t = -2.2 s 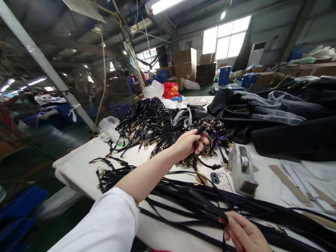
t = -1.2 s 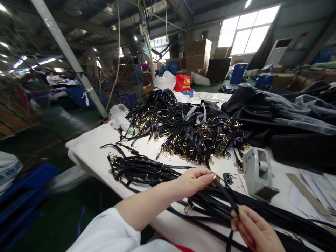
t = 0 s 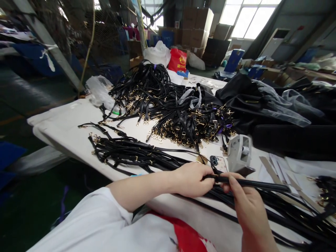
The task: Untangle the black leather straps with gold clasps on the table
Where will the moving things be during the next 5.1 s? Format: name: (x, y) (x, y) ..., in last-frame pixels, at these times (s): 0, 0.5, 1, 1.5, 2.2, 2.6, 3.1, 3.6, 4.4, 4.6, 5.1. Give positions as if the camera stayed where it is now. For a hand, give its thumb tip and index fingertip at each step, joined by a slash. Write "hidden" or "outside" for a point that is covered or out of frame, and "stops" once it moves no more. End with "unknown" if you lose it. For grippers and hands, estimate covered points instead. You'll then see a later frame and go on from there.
black leather strap with gold clasps: (223, 179) (223, 177) (224, 177) (225, 177) (230, 182) (229, 185) (227, 181) (226, 187) (224, 181) (225, 178) (226, 175)
left hand: (213, 183)/(212, 187) (211, 180)/(213, 183) (214, 178)/(214, 182) (215, 178)/(211, 181) (226, 192)/(220, 183) (224, 191)/(224, 184) (227, 190)/(225, 181) (230, 198)/(224, 187) (234, 195)/(227, 183) (235, 192)/(228, 181) (228, 179)/(229, 177)
right hand: (231, 177)/(224, 179) (242, 179)/(231, 176) (244, 179)/(232, 176) unknown

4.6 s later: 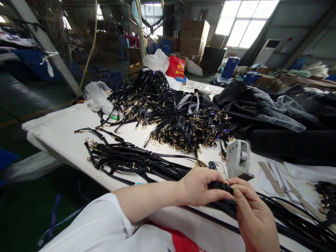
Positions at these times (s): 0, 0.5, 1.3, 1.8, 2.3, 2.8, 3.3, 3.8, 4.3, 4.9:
black leather strap with gold clasps: (225, 187) (225, 183) (216, 179) (217, 192) (213, 186) (217, 192) (225, 189) (217, 195) (192, 175) (196, 177)
left hand: (235, 202)/(227, 190) (227, 188)/(228, 185) (206, 152)/(205, 169) (220, 182)/(210, 188) (200, 192)/(199, 184) (218, 204)/(215, 191) (223, 200)/(222, 190) (214, 206)/(214, 194) (152, 155)/(149, 153) (173, 168)/(175, 148)
right hand: (235, 193)/(233, 195) (229, 191)/(229, 186) (221, 192)/(225, 193) (213, 196)/(210, 186) (222, 191)/(221, 199) (219, 195)/(222, 210) (230, 192)/(227, 208) (217, 198)/(222, 215) (230, 201)/(229, 197) (219, 191)/(223, 177)

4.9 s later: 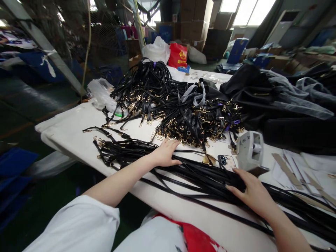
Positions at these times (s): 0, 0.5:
left hand: (182, 163)/(182, 142) (193, 143)/(198, 140)
right hand: (230, 184)/(234, 170) (221, 184)/(225, 169)

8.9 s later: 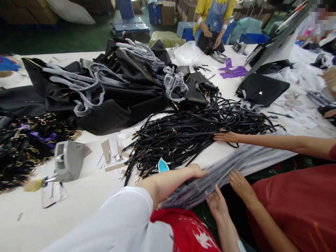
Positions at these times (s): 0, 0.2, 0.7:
bundle of grey plastic-wrapped straps: (220, 175) (221, 181) (222, 183)
left hand: (211, 176)/(197, 170) (221, 205)/(206, 194) (217, 202)/(199, 173)
right hand: (213, 183)/(207, 185) (218, 169)/(218, 171) (235, 178)/(233, 179)

